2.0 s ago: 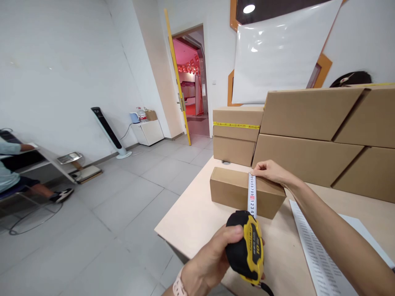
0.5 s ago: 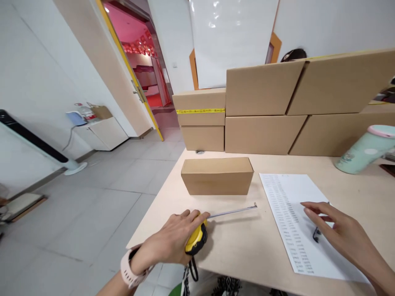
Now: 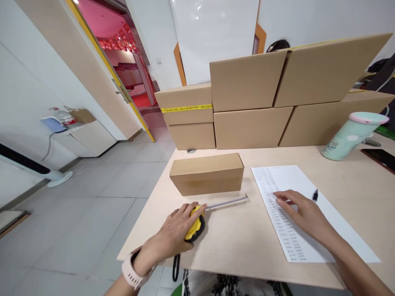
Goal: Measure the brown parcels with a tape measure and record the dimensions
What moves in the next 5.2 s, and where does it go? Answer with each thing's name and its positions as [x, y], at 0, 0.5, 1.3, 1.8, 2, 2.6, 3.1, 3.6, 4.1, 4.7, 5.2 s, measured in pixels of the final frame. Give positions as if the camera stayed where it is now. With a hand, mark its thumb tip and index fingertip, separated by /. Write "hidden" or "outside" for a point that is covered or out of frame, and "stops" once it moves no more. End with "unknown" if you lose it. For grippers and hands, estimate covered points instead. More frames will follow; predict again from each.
black and clear pen: [313, 201] [313, 201] [310, 212] [345, 216] [331, 215] [332, 210] stops
left hand: [185, 245]/[205, 208] [173, 160]/[177, 159] [291, 285]/[285, 243] [340, 295]/[310, 236] [337, 291]/[310, 237] [335, 286]/[309, 236] [330, 284]/[309, 235] [327, 287]/[309, 235] [330, 288]/[309, 236] [335, 286]/[309, 235] [335, 285]/[309, 235]
right hand: [278, 200]/[273, 197] [242, 157]/[233, 149] [300, 192]/[317, 201] [322, 205]/[320, 198] [313, 196]/[305, 208] [291, 201]/[306, 213] [291, 204]/[305, 214] [292, 204]/[306, 214] stops

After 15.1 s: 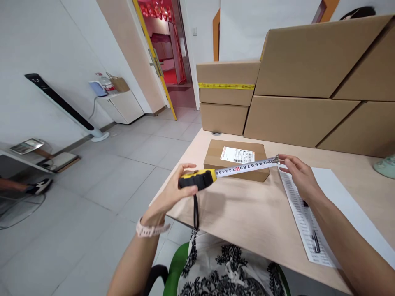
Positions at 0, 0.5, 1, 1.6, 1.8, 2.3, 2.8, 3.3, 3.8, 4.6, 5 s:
yellow and black tape measure: [197, 179] [210, 148] [214, 145] [190, 147] [190, 147] [190, 146] [190, 146] [190, 146] [191, 155] [237, 226] [230, 231]
left hand: [199, 188]/[196, 169] [210, 141]/[210, 142] [215, 137]/[215, 139] [185, 139]/[186, 140] [185, 139]/[186, 141] [184, 139]/[185, 140] [185, 138]/[186, 140] [185, 138]/[187, 140] [187, 149]/[188, 151] [243, 226]/[247, 210] [229, 222]/[239, 212]
right hand: [284, 159]/[278, 156] [273, 151]/[267, 150] [263, 156]/[260, 156] [263, 157]/[259, 157] [264, 157]/[259, 156] [264, 158]/[263, 154] [264, 157]/[263, 155] [264, 157]/[263, 155] [285, 144]/[285, 139] [238, 141]/[236, 139] [239, 144]/[236, 143]

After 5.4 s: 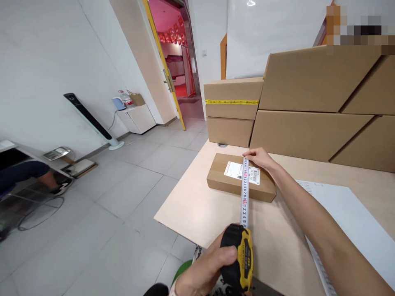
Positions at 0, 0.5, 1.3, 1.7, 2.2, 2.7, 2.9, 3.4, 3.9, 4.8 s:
small brown parcel with white label: [241, 176] [241, 176] [241, 176] [241, 176] [241, 180] [239, 165] stops
yellow and black tape measure: [237, 257] [237, 259] [236, 258] [207, 226] [195, 198] [194, 177] [199, 213] [232, 252] [242, 254] [253, 253]
left hand: [236, 251]/[248, 230] [237, 253]/[244, 229] [235, 254]/[246, 231] [209, 235]/[211, 199] [195, 196]/[200, 182] [197, 173]/[201, 163] [193, 206]/[207, 189] [227, 258]/[243, 226] [248, 287]/[253, 240] [255, 269]/[261, 241]
right hand: [245, 157]/[242, 156] [245, 157]/[242, 157] [244, 158]/[242, 157] [279, 148]/[274, 144] [272, 204]/[264, 182] [265, 175]/[268, 168] [266, 174]/[267, 168] [283, 154]/[280, 148] [245, 141]/[240, 147] [244, 150]/[238, 154]

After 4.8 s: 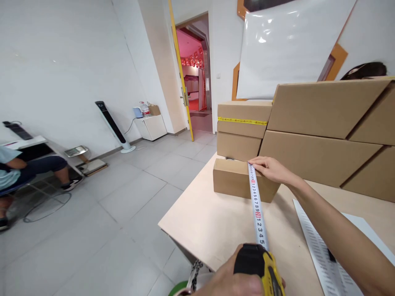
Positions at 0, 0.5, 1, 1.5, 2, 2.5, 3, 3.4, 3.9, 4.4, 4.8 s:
small brown parcel with white label: [244, 179] [244, 179] [244, 179] [244, 179] [244, 179] [244, 179] [244, 179] [244, 179] [244, 179] [247, 179] [248, 189]
yellow and black tape measure: [258, 271] [259, 274] [260, 276] [261, 277] [263, 279] [226, 271] [212, 247] [228, 240] [232, 219] [227, 219] [227, 219]
black and clear pen: [335, 263] [335, 263] [335, 263] [335, 263] [335, 263] [335, 263] [335, 263] [335, 263] [373, 274] outside outside
left hand: [261, 284]/[267, 258] [266, 292]/[267, 260] [268, 295]/[268, 261] outside/[269, 257] outside/[270, 258] outside/[238, 239] [196, 257]/[228, 231] [220, 252]/[241, 225] [240, 228]/[249, 202] [247, 185]/[245, 166] [252, 204]/[249, 180]
right hand: [252, 166]/[246, 169] [253, 166]/[247, 169] [252, 165]/[247, 168] [252, 165]/[247, 169] [251, 166]/[247, 168] [330, 173]/[296, 166] [342, 270]/[334, 268] [311, 253]/[306, 246] [354, 260]/[338, 254] [386, 263]/[379, 269] outside/[367, 254]

